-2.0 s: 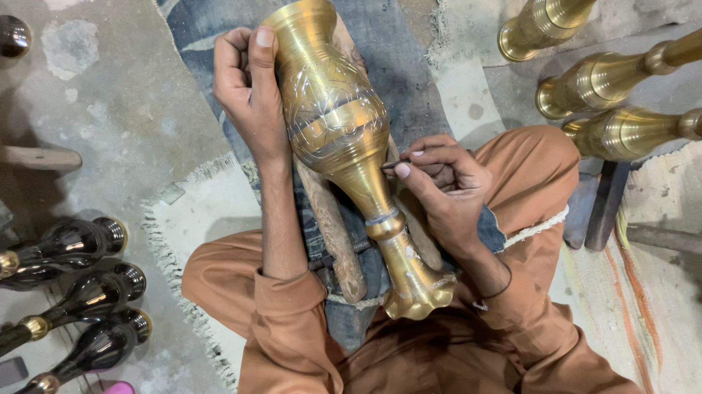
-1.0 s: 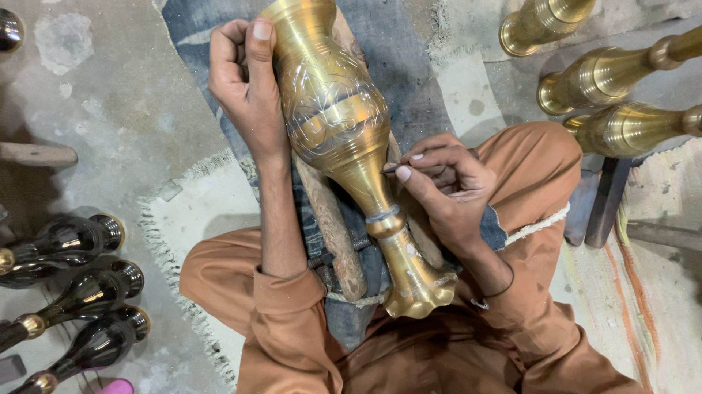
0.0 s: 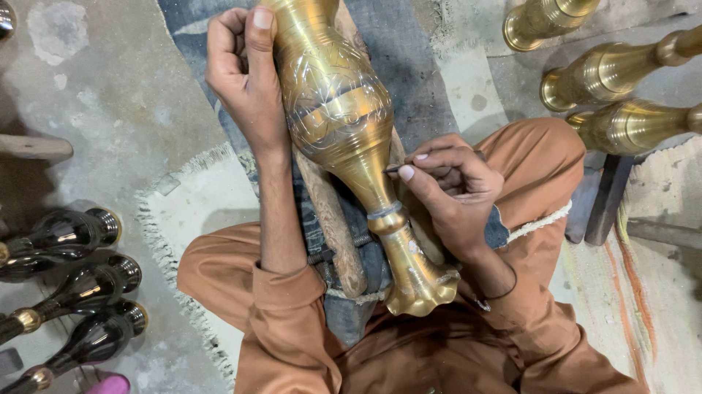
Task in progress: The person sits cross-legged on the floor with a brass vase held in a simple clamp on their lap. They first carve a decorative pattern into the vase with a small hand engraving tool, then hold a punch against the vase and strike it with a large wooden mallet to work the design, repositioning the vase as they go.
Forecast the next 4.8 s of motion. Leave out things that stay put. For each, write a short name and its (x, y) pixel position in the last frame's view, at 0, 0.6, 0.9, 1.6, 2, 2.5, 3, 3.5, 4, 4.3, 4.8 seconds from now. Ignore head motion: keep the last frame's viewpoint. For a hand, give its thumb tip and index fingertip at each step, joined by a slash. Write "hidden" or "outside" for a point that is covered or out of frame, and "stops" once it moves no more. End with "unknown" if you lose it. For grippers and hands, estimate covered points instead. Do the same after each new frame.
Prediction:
small metal engraving tool: (412, 166) (422, 177) (422, 176) (430, 191) (422, 160) (423, 156) (424, 157) (427, 167) (427, 172) (427, 178) (428, 180)
right hand: (408, 171)/(416, 164) (408, 185)/(418, 177) (407, 183)/(419, 174) (402, 197)/(410, 194) (409, 170)/(421, 150) (403, 164)/(416, 154) (404, 169)/(413, 158) (406, 174)/(416, 164) (404, 179)/(413, 168) (402, 180)/(411, 172) (400, 187)/(409, 177)

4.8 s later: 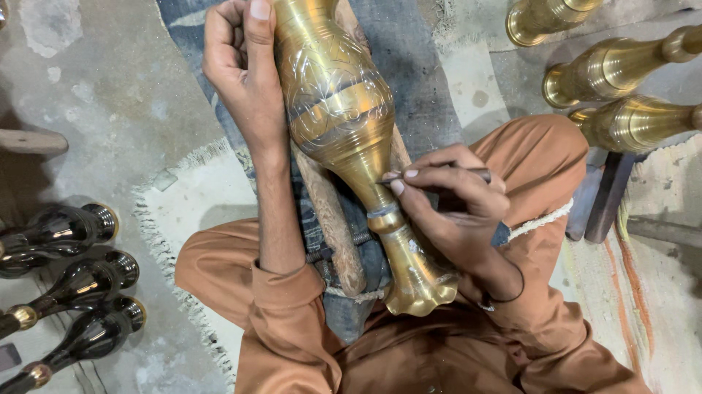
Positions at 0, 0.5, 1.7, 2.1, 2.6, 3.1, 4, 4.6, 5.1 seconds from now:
engraved brass vase: (349, 139) (349, 139) (344, 132) (337, 129) (331, 123) (331, 119) (354, 113) (375, 111) (373, 113)
small metal engraving tool: (428, 176) (428, 178) (471, 270) (462, 262) (448, 237) (447, 237) (490, 176) (444, 140) (437, 128)
left hand: outside/(267, 17) outside/(264, 9) (249, 1)/outside outside outside outside outside outside outside
right hand: (399, 184)/(409, 174) (396, 186)/(407, 173) (423, 286)/(429, 258) (424, 268)/(423, 249) (431, 248)/(422, 234) (427, 246)/(418, 232) (479, 188)/(504, 136) (415, 155)/(419, 132) (405, 148)/(407, 135)

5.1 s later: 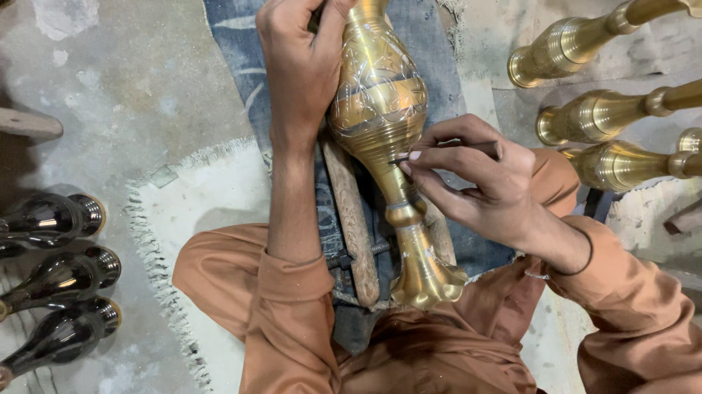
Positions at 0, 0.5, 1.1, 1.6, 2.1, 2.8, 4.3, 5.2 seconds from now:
engraved brass vase: (383, 131) (382, 133) (380, 133) (378, 133) (374, 134) (369, 136) (361, 138) (369, 133)
small metal engraving tool: (443, 151) (443, 155) (444, 155) (442, 153) (438, 149) (437, 146) (427, 145) (431, 146)
left hand: outside/(341, 8) outside/(329, 26) outside/(320, 29) outside/(315, 20) outside/(321, 18) outside/(322, 7) outside outside/(335, 3)
right hand: (410, 168)/(415, 155) (413, 170)/(413, 156) (413, 176)/(412, 162) (412, 176)/(414, 163) (409, 172)/(410, 159) (406, 178)/(401, 168) (400, 179)/(403, 170) (398, 165)/(405, 151)

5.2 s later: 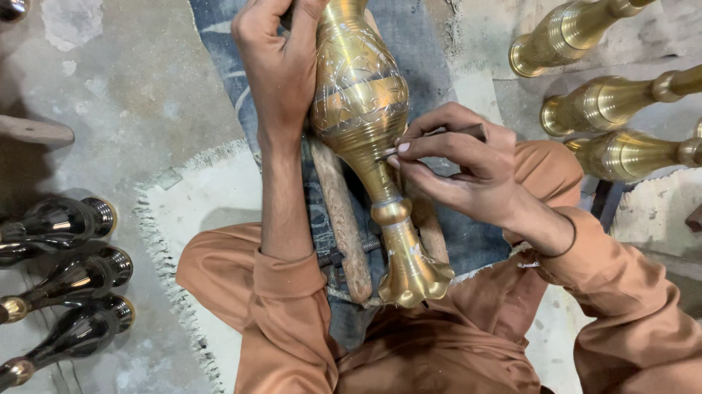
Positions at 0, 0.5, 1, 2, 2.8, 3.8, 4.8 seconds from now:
engraved brass vase: (366, 130) (366, 130) (364, 131) (357, 135) (354, 135) (337, 141) (345, 145)
small metal engraving tool: (430, 141) (429, 142) (432, 142) (427, 135) (420, 134) (405, 163) (417, 162)
left hand: outside/(327, 1) outside outside outside outside outside/(264, 9) outside/(270, 19)
right hand: (397, 161)/(403, 147) (399, 161)/(402, 146) (398, 167)/(399, 154) (392, 167)/(396, 156) (392, 167)/(394, 158) (391, 173)/(406, 149) (393, 170)/(405, 161)

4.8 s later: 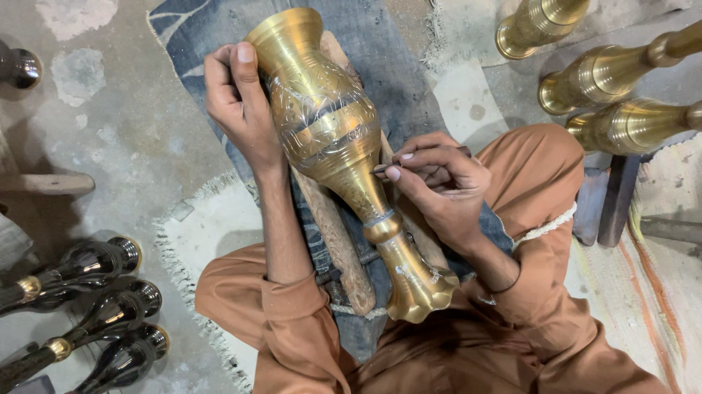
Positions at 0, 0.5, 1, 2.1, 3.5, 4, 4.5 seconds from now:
small metal engraving tool: (417, 162) (417, 161) (418, 163) (428, 184) (424, 160) (425, 160) (425, 166)
left hand: (236, 33)/(253, 47) (236, 33)/(254, 44) (237, 32)/(255, 44) (242, 25)/(259, 36) (242, 19)/(260, 38) stops
right hand: (395, 172)/(405, 163) (399, 172)/(407, 162) (397, 174)/(406, 164) (402, 187)/(411, 180) (403, 171)/(413, 158) (401, 171)/(413, 160) (401, 175)/(412, 167)

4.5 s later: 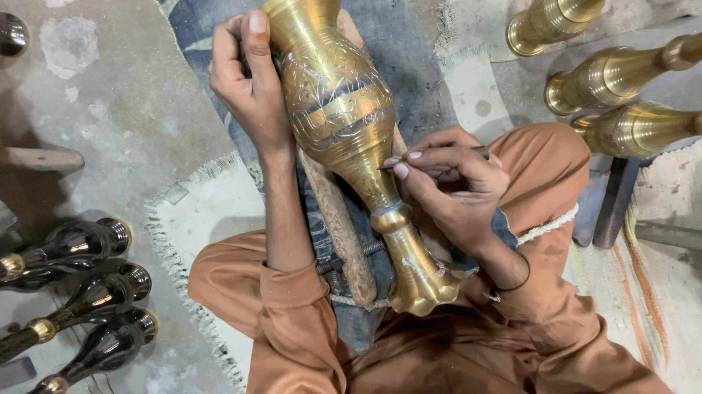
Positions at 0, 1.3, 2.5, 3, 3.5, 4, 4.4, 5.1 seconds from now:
engraved brass vase: (351, 141) (353, 141) (364, 134) (364, 133) (362, 136) (356, 133) (349, 129) (336, 107)
small metal engraving tool: (428, 160) (428, 178) (437, 157) (418, 158) (412, 153) (408, 129) (522, 175) (490, 210)
white rope: (546, 227) (546, 227) (546, 227) (546, 227) (546, 227) (546, 227) (546, 227) (472, 242)
left hand: outside/(264, 13) outside/(266, 3) outside outside/(278, 3) outside outside outside (388, 267)/(370, 241)
right hand: (403, 169)/(415, 161) (398, 184)/(405, 172) (406, 191)/(394, 177) (402, 201)/(388, 180) (394, 199)/(384, 179) (395, 182)/(385, 169) (510, 189)/(493, 172) (477, 240)/(475, 208)

